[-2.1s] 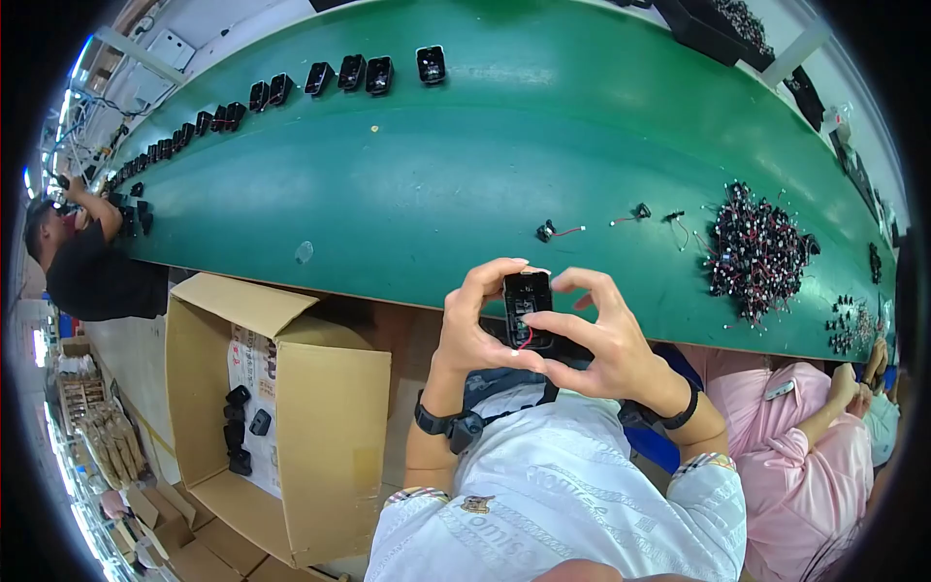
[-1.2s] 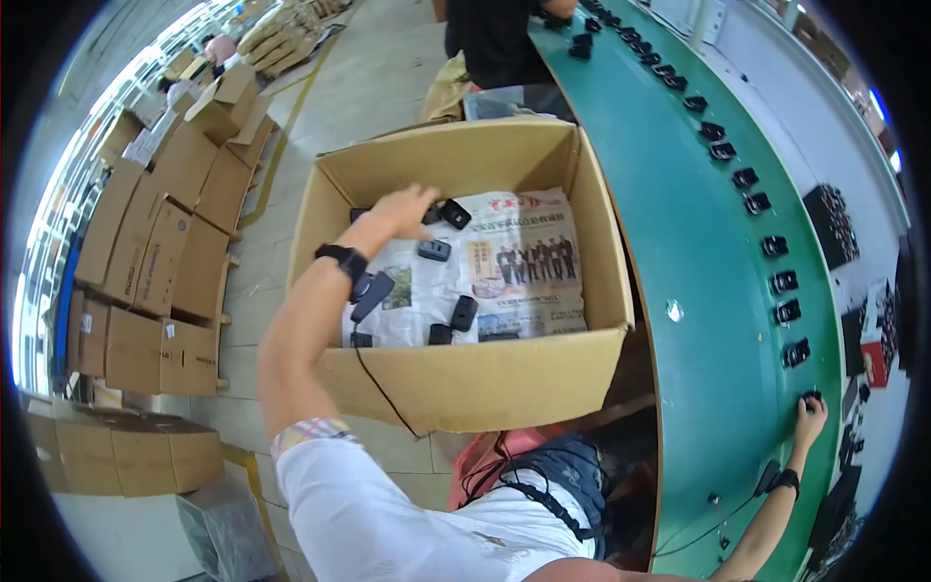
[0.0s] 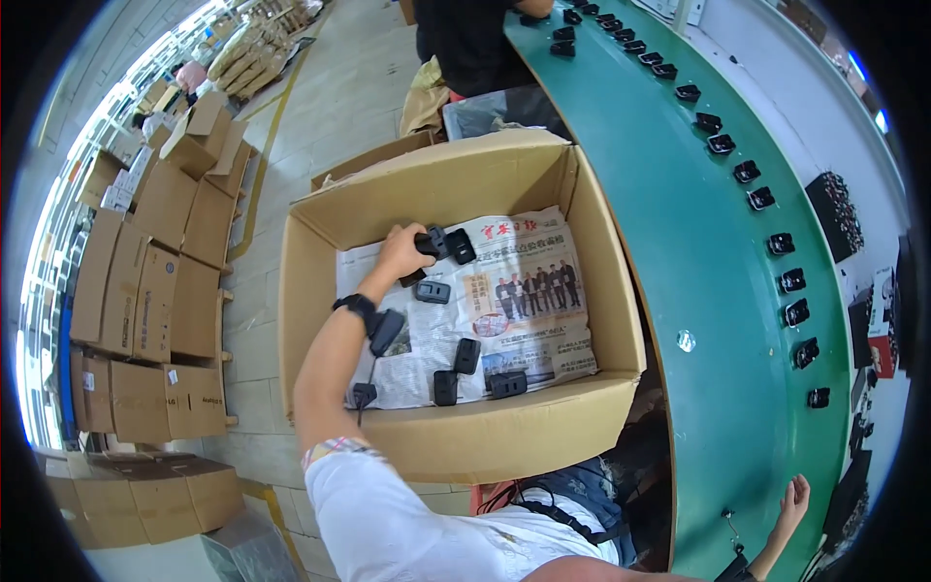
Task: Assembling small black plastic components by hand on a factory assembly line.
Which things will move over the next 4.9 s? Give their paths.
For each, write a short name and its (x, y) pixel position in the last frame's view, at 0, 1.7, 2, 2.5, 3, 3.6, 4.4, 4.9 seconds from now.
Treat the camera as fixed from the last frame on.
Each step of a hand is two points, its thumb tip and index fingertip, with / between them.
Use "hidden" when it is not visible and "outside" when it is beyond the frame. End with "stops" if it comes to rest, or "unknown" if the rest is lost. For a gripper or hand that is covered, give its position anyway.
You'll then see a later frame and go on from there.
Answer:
bunch of black plastic housings: (426, 247) (744, 383) stops
black plastic housing: (431, 292) (431, 292) (431, 292) (431, 292) (431, 292) (431, 292) (439, 298) (448, 323)
bunch of black plastic housings: (460, 246) (476, 266) (460, 336) (466, 385) (444, 393) (459, 391) (388, 382) (406, 373)
left hand: (430, 262)/(423, 234) (479, 281)/(476, 251) (455, 361)/(475, 329) (452, 406)/(472, 384) (455, 414)/(469, 396) (461, 412)/(477, 393) (402, 394)/(401, 371) (409, 401)/(404, 373)
right hand: (794, 488)/(800, 478) (659, 429)/(676, 399) (704, 422)/(710, 404) (547, 364)/(541, 348) (532, 404)/(520, 371) (498, 364)/(476, 353) (457, 311)/(433, 290) (459, 341)/(439, 324)

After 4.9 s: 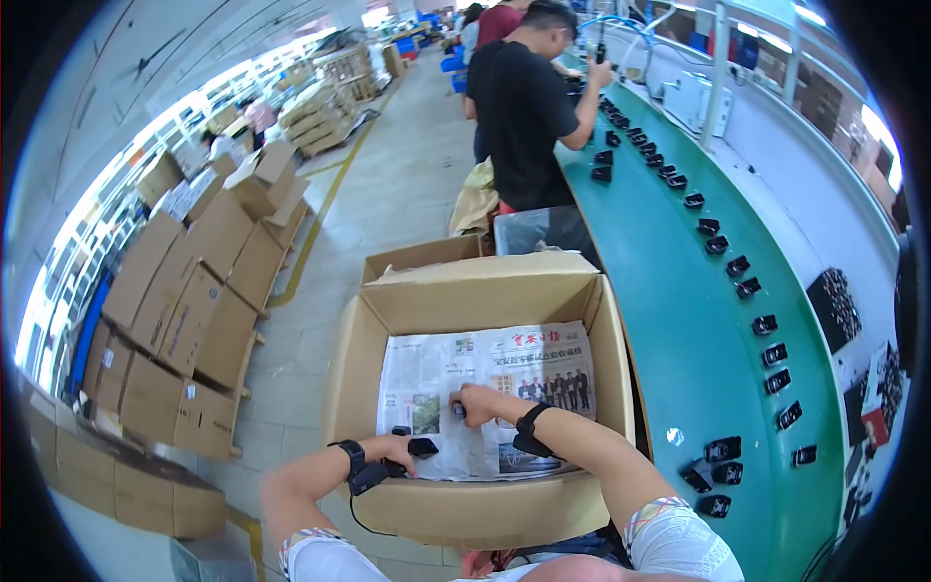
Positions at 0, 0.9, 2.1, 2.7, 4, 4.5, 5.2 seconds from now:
black plastic housing: (458, 409) (444, 446) (733, 527) (700, 568) stops
bunch of black plastic housings: (412, 448) (423, 438) (731, 515) stops
left hand: (411, 473)/(409, 448) (427, 432)/(425, 431) (725, 522)/(748, 510) (730, 488)/(756, 474) outside outside outside
right hand: (465, 426)/(448, 409) (427, 442)/(422, 438) (716, 538)/(751, 520) (709, 575)/(738, 565) (738, 578)/(750, 568) outside outside

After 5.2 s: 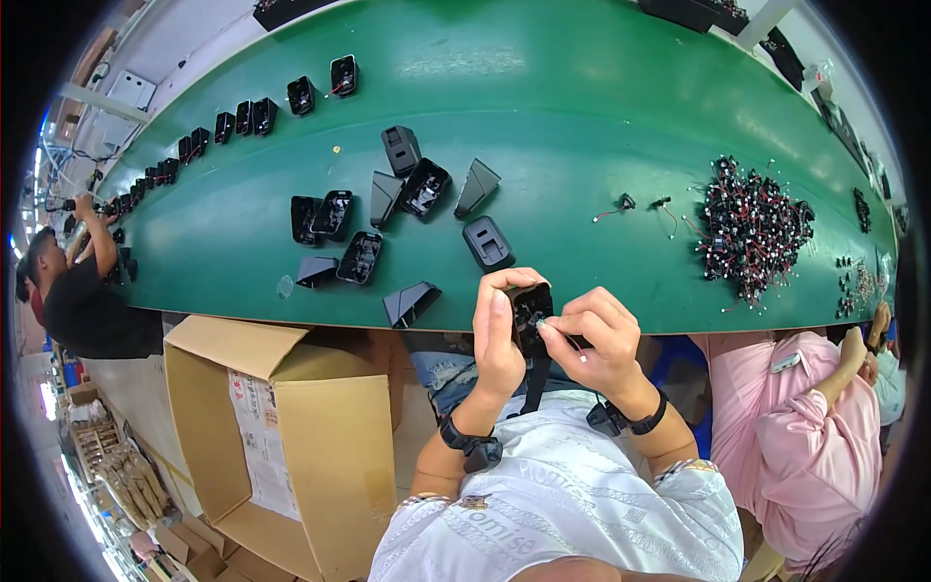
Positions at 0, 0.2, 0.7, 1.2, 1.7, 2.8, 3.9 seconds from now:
black plastic housing: (531, 316) (531, 316) (528, 309) (511, 309) (506, 319) (386, 151) (346, 74)
black plastic housing: (410, 304) (410, 304) (410, 304) (410, 304) (410, 304) (410, 304) (479, 307)
small wired component: (540, 323) (537, 329) (531, 325) (520, 327) (526, 338) hidden hidden
left hand: (498, 295)/(526, 282) (496, 296)/(525, 283) (498, 294)/(518, 280) (488, 277)/(518, 276) (500, 283)/(532, 283) (428, 301)/(429, 263) (489, 308)/(478, 263)
right hand: (543, 325)/(554, 325) (543, 330)/(555, 334) (538, 330)/(554, 334) (534, 339)/(532, 323) (533, 339)/(532, 330) (453, 181)/(452, 149) (646, 224)/(638, 205)

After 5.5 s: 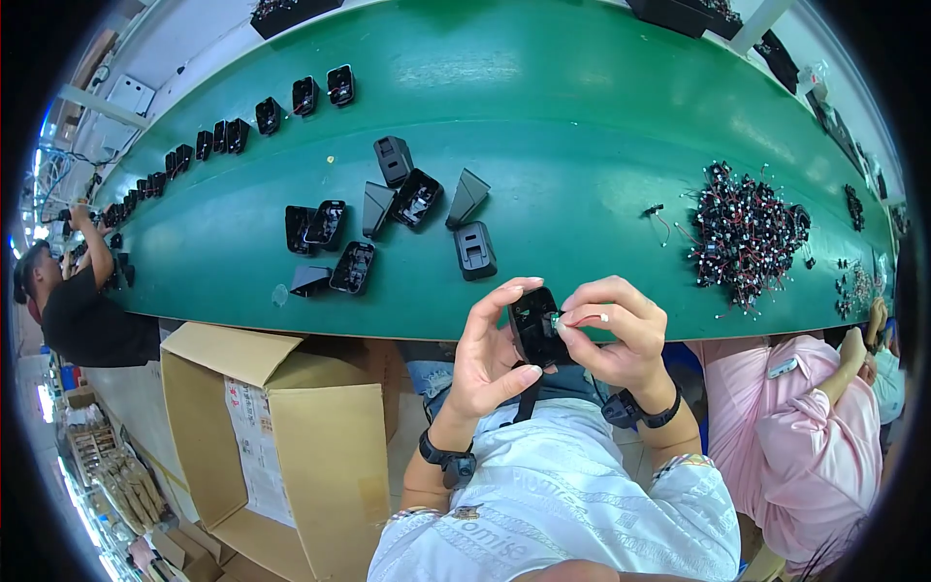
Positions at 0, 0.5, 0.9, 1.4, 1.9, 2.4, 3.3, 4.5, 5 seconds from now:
black plastic housing: (537, 326) (532, 324) (532, 337) (509, 347) (500, 353) (441, 335) (357, 86) (343, 87) (343, 87)
black plastic housing: (375, 207) (375, 207) (375, 207) (375, 207) (375, 207) (375, 207) hidden (543, 322) (538, 310)
small wired component: (559, 319) (541, 314) (552, 315) (528, 349) (511, 356) hidden hidden hidden hidden
small wired component: (653, 212) (653, 212) (653, 212) (653, 212) (653, 212) (653, 212) hidden (645, 221) (565, 309)
left hand: (538, 376)/(517, 285) (547, 372)/(520, 287) (502, 358)/(528, 280) (456, 305)/(528, 317) (464, 306)/(526, 312) (411, 251)/(497, 287) (395, 225)/(374, 187) (513, 295)/(558, 291) (510, 293)/(535, 263)
right hand: (562, 322)/(573, 318) (546, 315)/(554, 311) (564, 317)/(568, 310) (540, 353)/(538, 349) (538, 371)/(535, 348) (494, 368)/(485, 340) (371, 108)/(376, 85) (651, 229)/(652, 222) (576, 320)/(581, 310)

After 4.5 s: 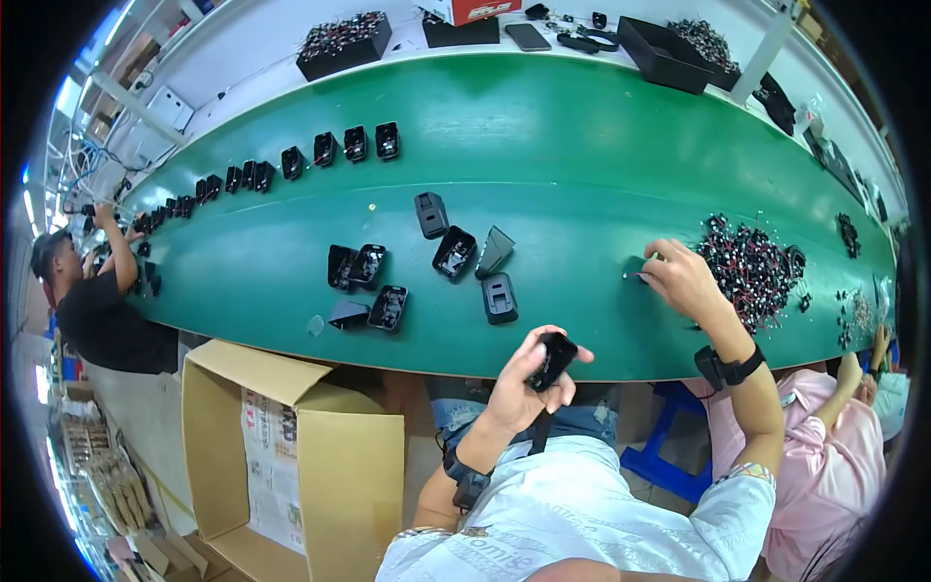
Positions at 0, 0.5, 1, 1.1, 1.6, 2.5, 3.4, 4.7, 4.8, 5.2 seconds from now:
black plastic housing: (550, 361) (546, 348) (558, 342) (557, 339) (558, 348) (545, 341) (544, 341) (553, 339) (552, 338) (541, 323)
small wired component: (643, 271) (570, 349) (571, 350) (567, 348) (568, 370) (547, 362) (539, 363) (553, 361) (551, 360) hidden
left hand: (525, 337)/(564, 334) (522, 334)/(544, 309) (546, 348)/(554, 312) (548, 350)/(555, 312) (540, 345)/(553, 314) (521, 335)/(539, 313) (531, 349)/(531, 310) (539, 337)/(547, 317) (536, 334)/(546, 315) (511, 321)/(520, 293)
right hand: (648, 278)/(649, 272) (579, 358)/(583, 348) (578, 359)/(580, 349) (579, 360)/(579, 349) (576, 374)/(578, 366) (563, 370)/(558, 356) (557, 372)/(555, 350) (558, 364)/(561, 356) (558, 361)/(561, 351) (544, 356)/(551, 328)

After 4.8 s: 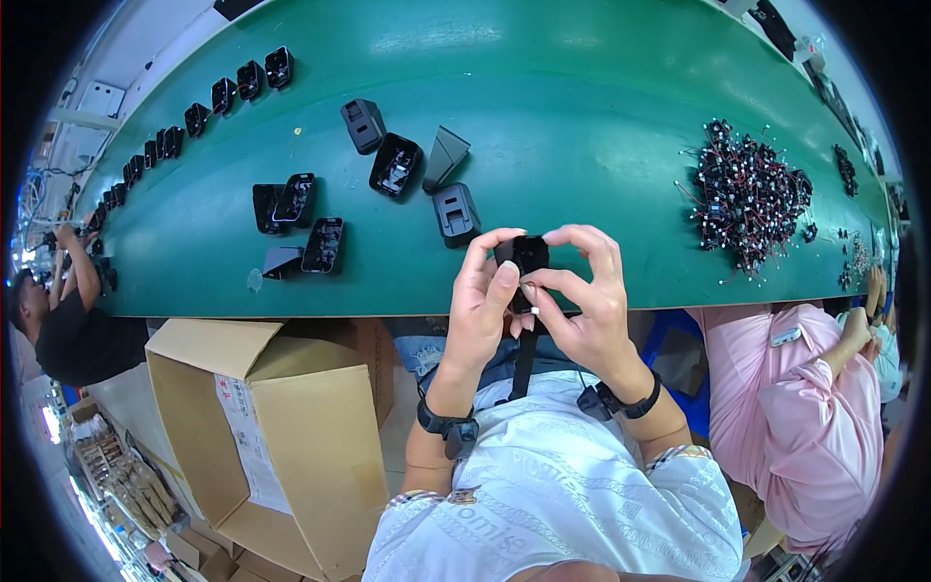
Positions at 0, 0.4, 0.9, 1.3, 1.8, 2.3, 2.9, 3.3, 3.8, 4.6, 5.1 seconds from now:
black plastic housing: (524, 269) (506, 251) (342, 38) (307, 57) hidden hidden (286, 60) stops
black plastic housing: (455, 214) (455, 214) (455, 214) (457, 217) (459, 222) (437, 252) (464, 263) (461, 289) (449, 296) (488, 296) (506, 305)
small wired component: hidden hidden hidden hidden hidden hidden (461, 174) (465, 162) (501, 278) (511, 310) (525, 286)
bunch of small wired components: (719, 194) (719, 194) (719, 194) (719, 194) (727, 186) (657, 184) (616, 176) stops
left hand: (504, 262)/(517, 235) (469, 249)/(481, 210) (517, 243)/(483, 197) (502, 241)/(490, 207) (465, 236)/(472, 211) (400, 234)/(420, 216) (479, 289)/(459, 229) (469, 317)/(464, 263) (456, 333)/(461, 275) (498, 336)/(487, 260) (505, 311)/(493, 290)
right hand: (536, 292)/(539, 280) (518, 288)/(522, 254) (361, 65)/(358, 36) (329, 70)/(329, 39) (709, 197)/(717, 176) (623, 196)/(629, 167) (636, 200)/(635, 188) (470, 171)/(488, 160) (522, 275)/(520, 265) (526, 306)/(540, 302) (523, 291)/(542, 292)

